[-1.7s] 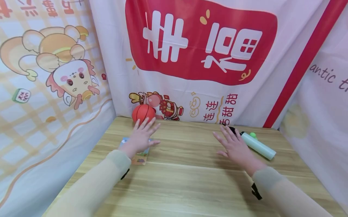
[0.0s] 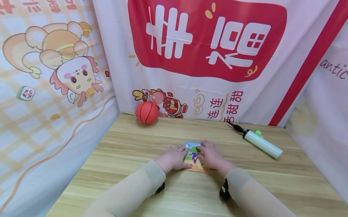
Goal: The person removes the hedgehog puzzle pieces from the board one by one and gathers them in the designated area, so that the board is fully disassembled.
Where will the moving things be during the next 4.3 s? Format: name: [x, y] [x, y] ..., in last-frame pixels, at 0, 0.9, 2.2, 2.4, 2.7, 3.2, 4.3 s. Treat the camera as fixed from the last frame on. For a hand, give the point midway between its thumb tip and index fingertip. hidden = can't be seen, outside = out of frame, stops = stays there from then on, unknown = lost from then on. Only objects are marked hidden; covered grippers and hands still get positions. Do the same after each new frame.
blue and green corner puzzle piece: [190, 146] [194, 148] [194, 148] [194, 148] [194, 148] [196, 145] [229, 151]
right hand: [193, 151] [192, 148] [190, 149] [191, 148] [191, 148] [196, 143] [228, 147]

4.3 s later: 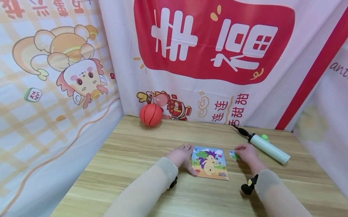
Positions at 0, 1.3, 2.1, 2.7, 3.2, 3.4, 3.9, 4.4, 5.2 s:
purple and green puzzle piece: [207, 152] [204, 151] [205, 151] [205, 151] [205, 150] [206, 150] [208, 147] [219, 142] [252, 157]
right hand: [232, 150] [197, 153] [198, 151] [199, 151] [199, 151] [200, 150] [200, 148] [213, 144] [246, 157]

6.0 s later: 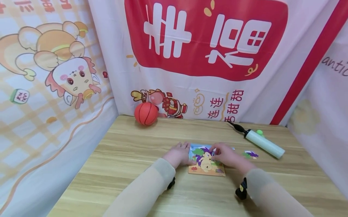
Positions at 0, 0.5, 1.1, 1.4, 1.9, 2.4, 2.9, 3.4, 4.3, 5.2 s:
blue, white and purple corner puzzle piece: [215, 151] [214, 152] [214, 151] [213, 150] [216, 148] [255, 150] [267, 159] stops
right hand: [208, 154] [206, 155] [207, 153] [207, 151] [211, 147] [247, 152] [261, 160] [251, 153] [194, 158] [195, 157]

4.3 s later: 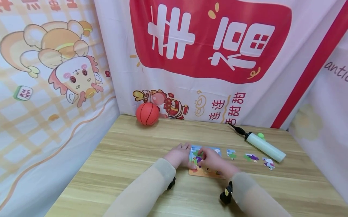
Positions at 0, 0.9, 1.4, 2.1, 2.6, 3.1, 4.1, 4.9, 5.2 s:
green and purple edge puzzle piece: [197, 160] [198, 159] [199, 157] [219, 157] [237, 164] [237, 170] hidden hidden hidden
right hand: [194, 159] [195, 159] [197, 154] [218, 152] [236, 160] [236, 166] [205, 156] [199, 160] [199, 159]

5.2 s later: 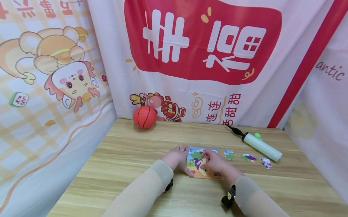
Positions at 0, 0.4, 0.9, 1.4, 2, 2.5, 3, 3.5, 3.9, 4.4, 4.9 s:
beige center puzzle piece: [203, 162] [203, 162] [204, 161] [204, 160] [206, 160] [229, 156] [252, 168] [255, 174] stops
right hand: [197, 161] [197, 160] [198, 160] [201, 160] [204, 156] [227, 151] [249, 163] [252, 169] [252, 167] [228, 155] [207, 161]

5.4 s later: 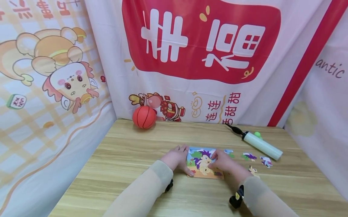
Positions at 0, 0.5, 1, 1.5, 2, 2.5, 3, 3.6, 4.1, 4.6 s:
light blue and green edge puzzle piece: [213, 162] [214, 161] [214, 160] [214, 160] [215, 159] [216, 159] [217, 158] [216, 158] [216, 157] [236, 155]
right hand: [207, 161] [206, 161] [206, 161] [206, 161] [207, 160] [210, 159] [210, 159] [211, 159] [212, 158] [233, 151]

